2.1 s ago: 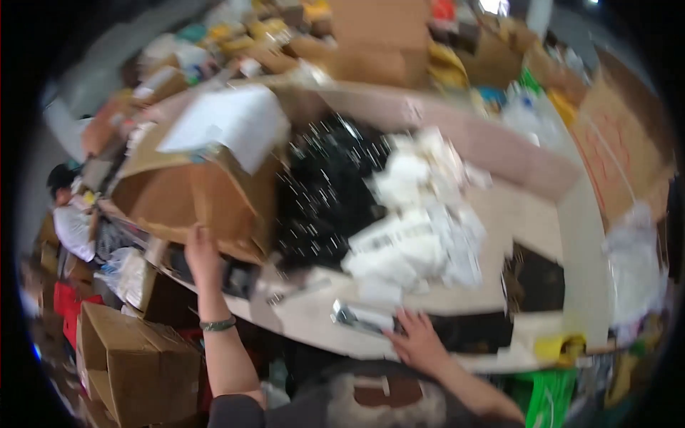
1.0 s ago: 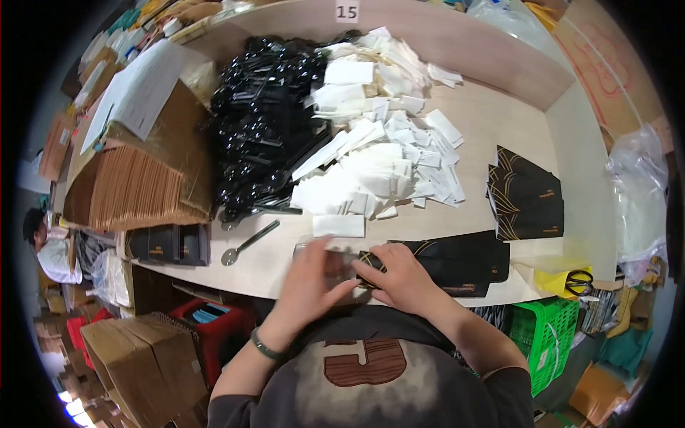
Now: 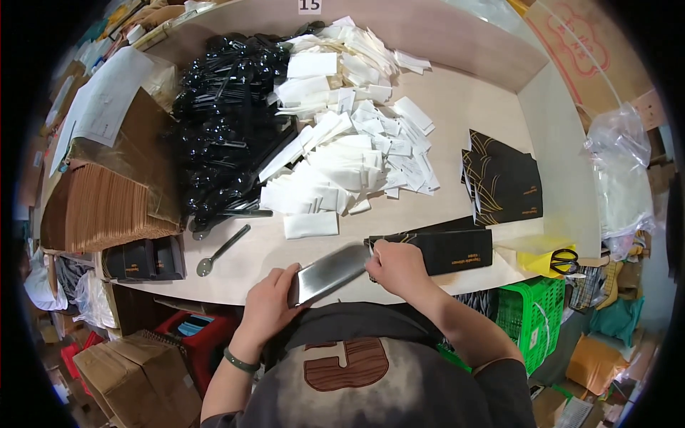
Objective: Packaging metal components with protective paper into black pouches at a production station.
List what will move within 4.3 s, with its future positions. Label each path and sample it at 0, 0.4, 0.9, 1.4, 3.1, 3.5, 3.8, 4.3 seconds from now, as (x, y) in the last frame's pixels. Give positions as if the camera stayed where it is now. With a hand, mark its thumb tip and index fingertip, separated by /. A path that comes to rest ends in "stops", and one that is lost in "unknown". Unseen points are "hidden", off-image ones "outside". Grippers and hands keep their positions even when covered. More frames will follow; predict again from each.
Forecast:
shiny metal guide tray: (330, 274) (298, 269) stops
black pouch with gold pattern: (437, 253) (417, 256) stops
black plastic spoon: (223, 250) (223, 250) (239, 244) (236, 255) hidden (302, 260) stops
folded white napkin: (310, 225) (310, 225) (307, 226) (304, 266) (319, 256) stops
left hand: (303, 303)/(297, 266) (236, 264)/(229, 240) (236, 263)/(228, 259) (237, 270)/(232, 265) (313, 281)/(317, 270) (114, 187)/(109, 187) (125, 201)/(124, 201) (232, 273)/(235, 269)
right hand: (364, 260)/(377, 263) (399, 186)/(393, 178) (329, 237)/(331, 233) (321, 278)/(323, 271) (405, 190)/(419, 165) (334, 277)/(321, 257) (346, 284)/(334, 264) (365, 280)/(345, 264)

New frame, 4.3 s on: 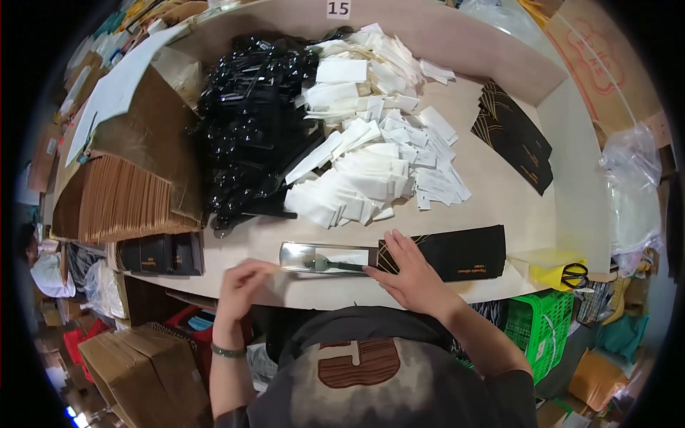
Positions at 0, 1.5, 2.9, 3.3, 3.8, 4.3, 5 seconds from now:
shiny metal guide tray: (327, 259) (386, 242) (321, 267) stops
black plastic spoon: hidden hidden hidden hidden (300, 241) (301, 189) (302, 262)
folded white napkin: hidden hidden (325, 223) (321, 231) (325, 259) (328, 262) (331, 265)
left hand: (254, 271)/(257, 267) (357, 295)/(352, 270) (284, 235)/(282, 207) (274, 221)/(272, 211) (307, 246)/(298, 237) (302, 211)/(297, 202) (296, 274)/(295, 267)
right hand: (385, 284)/(367, 268) (386, 281)/(401, 261) (449, 200)/(452, 185) (345, 245)/(345, 239) (359, 273)/(356, 270) (345, 214)/(340, 212) (354, 267)/(354, 260)

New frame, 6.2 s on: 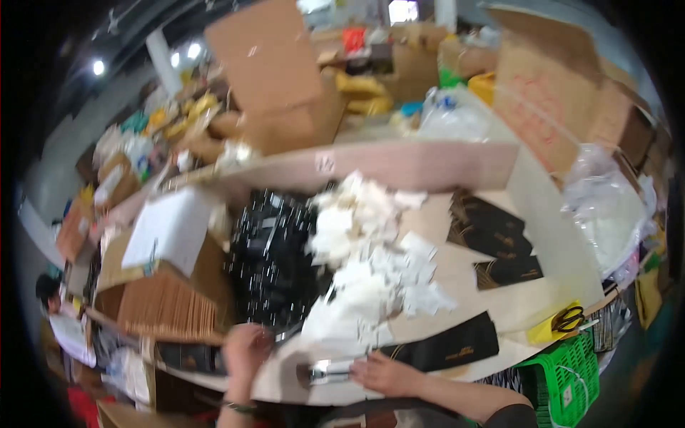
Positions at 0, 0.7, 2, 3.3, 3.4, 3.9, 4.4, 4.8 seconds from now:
shiny metal guide tray: (334, 371) (334, 371) (351, 354) (335, 378) stops
black plastic spoon: hidden hidden hidden hidden (279, 341) (285, 344) (311, 366) (334, 383)
folded white napkin: hidden hidden hidden (345, 347) (345, 347) (343, 381) (340, 374) (351, 375)
left hand: (262, 343)/(257, 331) (180, 333)/(180, 329) (343, 398)/(339, 381) (283, 372)/(278, 357) (277, 359)/(273, 345) (278, 359)/(275, 355) (329, 393)/(334, 381) (198, 319)/(194, 319)
right hand: (366, 386)/(351, 376) (378, 381)/(366, 371) (433, 348)/(431, 327) (422, 313)/(422, 309) (375, 337)/(373, 333) (358, 386)/(357, 380) (366, 383)/(353, 374) (374, 390)/(357, 382)

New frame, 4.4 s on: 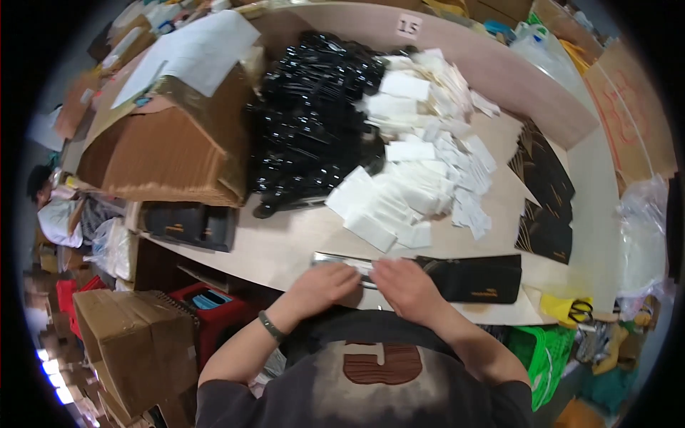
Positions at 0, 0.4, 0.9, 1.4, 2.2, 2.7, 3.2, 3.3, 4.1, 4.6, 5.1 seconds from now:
shiny metal guide tray: (345, 263) (345, 263) (345, 263) (345, 263) (405, 265) (387, 273) (357, 276) stops
black pouch with gold pattern: (466, 280) (466, 280) (466, 280) (459, 289) (546, 251) stops
black plastic spoon: (329, 249) (349, 277) (349, 277) hidden hidden hidden hidden hidden hidden hidden hidden
black plastic spoon: hidden hidden hidden hidden hidden hidden hidden hidden (315, 219) (350, 260) (370, 276)
wooden chopsticks: hidden hidden (222, 201) (365, 266) hidden hidden hidden hidden hidden hidden hidden
folded white napkin: hidden hidden hidden hidden hidden hidden (373, 233) (373, 233) (352, 287) (373, 274) (373, 274)
small white sachet: hidden hidden hidden hidden hidden hidden (483, 217) (482, 218) (369, 307) hidden hidden
left hand: (343, 288)/(354, 275) (208, 170)/(202, 170) (225, 230)/(231, 222) (353, 270)/(343, 254) (377, 312)/(382, 285) (348, 300)/(350, 269) (338, 281)/(337, 248) (315, 269)/(313, 247) (308, 235)/(308, 226) (330, 270)/(331, 267) (210, 169)/(205, 169)
right hand: (388, 287)/(379, 274) (390, 298)/(377, 283) (404, 302)/(385, 289) (395, 301)/(395, 276) (452, 295)/(456, 275) (414, 278)/(425, 283) (481, 230)/(489, 229) (475, 233)/(479, 233) (384, 302)/(385, 298) (375, 281)/(372, 268) (379, 298)/(365, 279)

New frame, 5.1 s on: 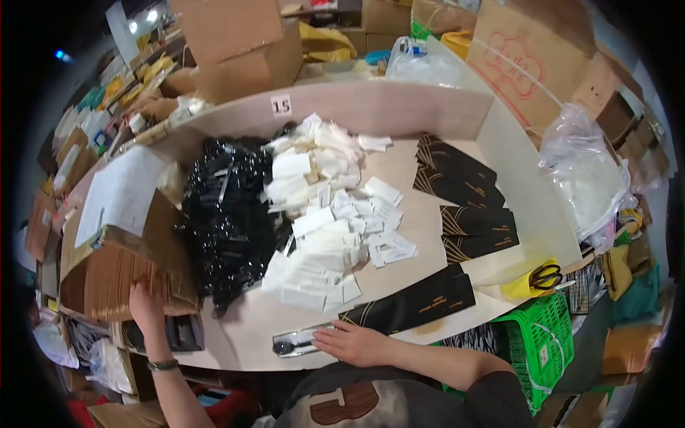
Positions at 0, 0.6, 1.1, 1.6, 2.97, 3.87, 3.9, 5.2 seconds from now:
shiny metal guide tray: (303, 341) (303, 341) (303, 341) (318, 349) (291, 335) stops
black pouch with gold pattern: (412, 308) (412, 308) (397, 324) (400, 320) (487, 241) hidden hidden hidden
wooden chopsticks: hidden (136, 284) (312, 337) hidden hidden hidden hidden hidden
left hand: (163, 289)/(160, 290) (172, 324)/(175, 322) (301, 343)/(287, 337) (320, 352)/(306, 324) (384, 348)/(382, 304) (351, 342)/(349, 315) (345, 341)/(344, 315) (289, 341)/(299, 325)
right hand: (339, 355)/(318, 343) (354, 349)/(336, 342) (344, 355)/(332, 337) (349, 349)/(338, 342) (458, 230)/(481, 220) (383, 186)/(387, 185) (381, 191)/(386, 189) (335, 341)/(320, 326)

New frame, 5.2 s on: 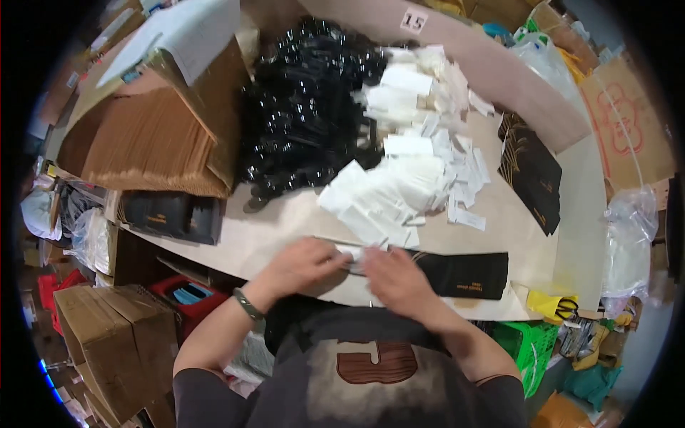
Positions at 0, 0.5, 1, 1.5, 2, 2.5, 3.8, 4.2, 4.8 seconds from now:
shiny metal guide tray: (340, 255) (340, 255) (340, 255) (340, 255) (364, 271) (429, 285) (329, 277) stops
black pouch with gold pattern: (454, 275) (454, 275) (454, 275) (445, 282) (448, 280) (531, 228) stops
wooden chopsticks: hidden hidden (153, 144) (340, 264) hidden hidden hidden hidden hidden
folded white napkin: hidden hidden hidden hidden hidden hidden (354, 232) (328, 276) (337, 271)
left hand: (324, 267)/(345, 254) (184, 174)/(184, 166) (156, 168)/(157, 163) (316, 267)/(309, 257) (365, 294)/(366, 254) (386, 321)/(396, 302) (296, 206)/(301, 187) (299, 190)/(297, 183) (283, 259)/(290, 251)
right hand: (373, 283)/(367, 263) (351, 295)/(347, 272) (374, 300)/(367, 277) (376, 297)/(363, 278) (383, 293)/(378, 277) (407, 307)/(413, 281) (357, 251)/(362, 248) (342, 291)/(349, 287) (359, 267)/(362, 253)

